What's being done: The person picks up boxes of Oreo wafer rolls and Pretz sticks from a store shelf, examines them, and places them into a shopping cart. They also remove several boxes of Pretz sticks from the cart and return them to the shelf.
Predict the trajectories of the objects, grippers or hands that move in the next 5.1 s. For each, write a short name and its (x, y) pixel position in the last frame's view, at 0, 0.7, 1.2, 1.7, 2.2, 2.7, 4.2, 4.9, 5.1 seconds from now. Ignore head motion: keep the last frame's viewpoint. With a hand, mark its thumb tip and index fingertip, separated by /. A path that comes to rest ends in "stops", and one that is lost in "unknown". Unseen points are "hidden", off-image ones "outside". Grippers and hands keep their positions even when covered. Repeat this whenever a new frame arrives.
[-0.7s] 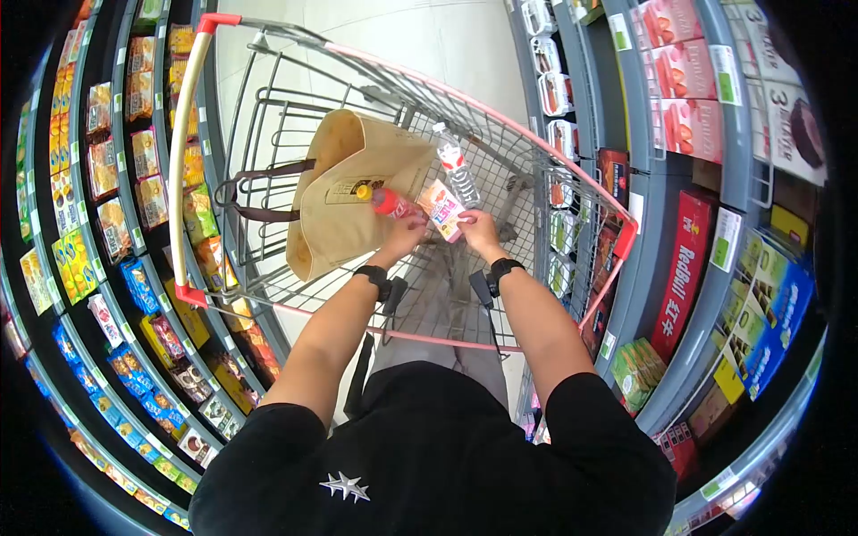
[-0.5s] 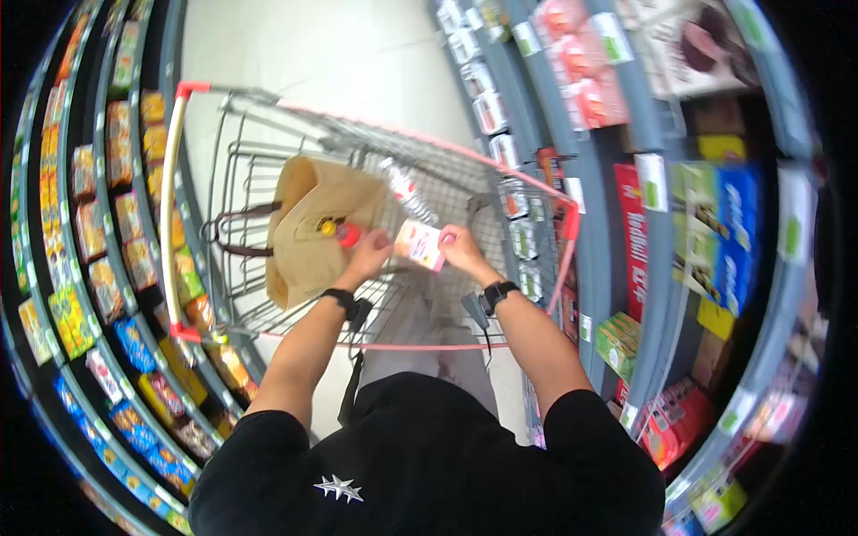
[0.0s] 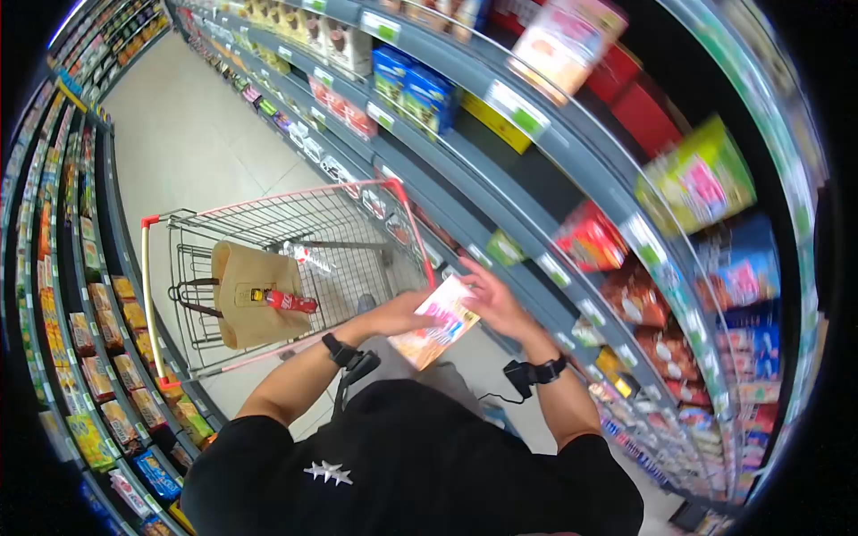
single pink Pretz box: (434, 323) (560, 334) (342, 175) (303, 141) (358, 137) (404, 154) (422, 168) (438, 133) (491, 81)
stack of pink Pretz boxes: (566, 47) (566, 47) (569, 41) (546, 2) (457, 153) (441, 211) (431, 223) (502, 116) (547, 12)
left hand: (440, 321)/(445, 308) (572, 356)/(571, 291) (303, 150)/(380, 136) (269, 120)/(320, 105) (324, 114)/(365, 110) (377, 142)/(396, 126) (404, 152)/(415, 137) (427, 169)/(437, 111) (493, 93)/outside
right hand: (462, 304)/(459, 269) (576, 341)/(581, 308) (572, 50)/(594, 53) (540, 38)/(576, 10) (453, 186)/(471, 148) (465, 178)/(437, 181) (465, 180)/(426, 183) (446, 176)/(496, 98) (527, 89)/outside

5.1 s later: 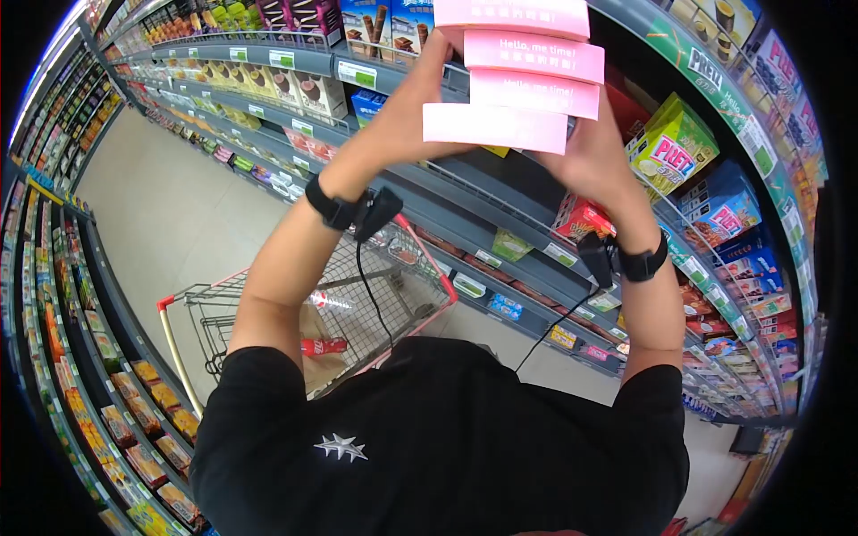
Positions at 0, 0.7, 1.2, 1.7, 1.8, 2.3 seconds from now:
single pink Pretz box: (495, 130) (546, 55) (554, 67) (541, 63) (542, 64) (523, 104)
stack of pink Pretz boxes: (528, 59) (561, 23) (528, 35) (550, 14) (552, 12) hidden
left hand: (497, 138)/(477, 32) (529, 71)/(529, 36) outside (524, 5)/(535, 20) (518, 1)/(537, 15) (539, 21)/(533, 47)
right hand: (524, 131)/(550, 38) (551, 80)/(559, 45) (606, 33)/(578, 21) (602, 35)/(560, 21) (602, 36)/(560, 22) (597, 45)/(564, 29)

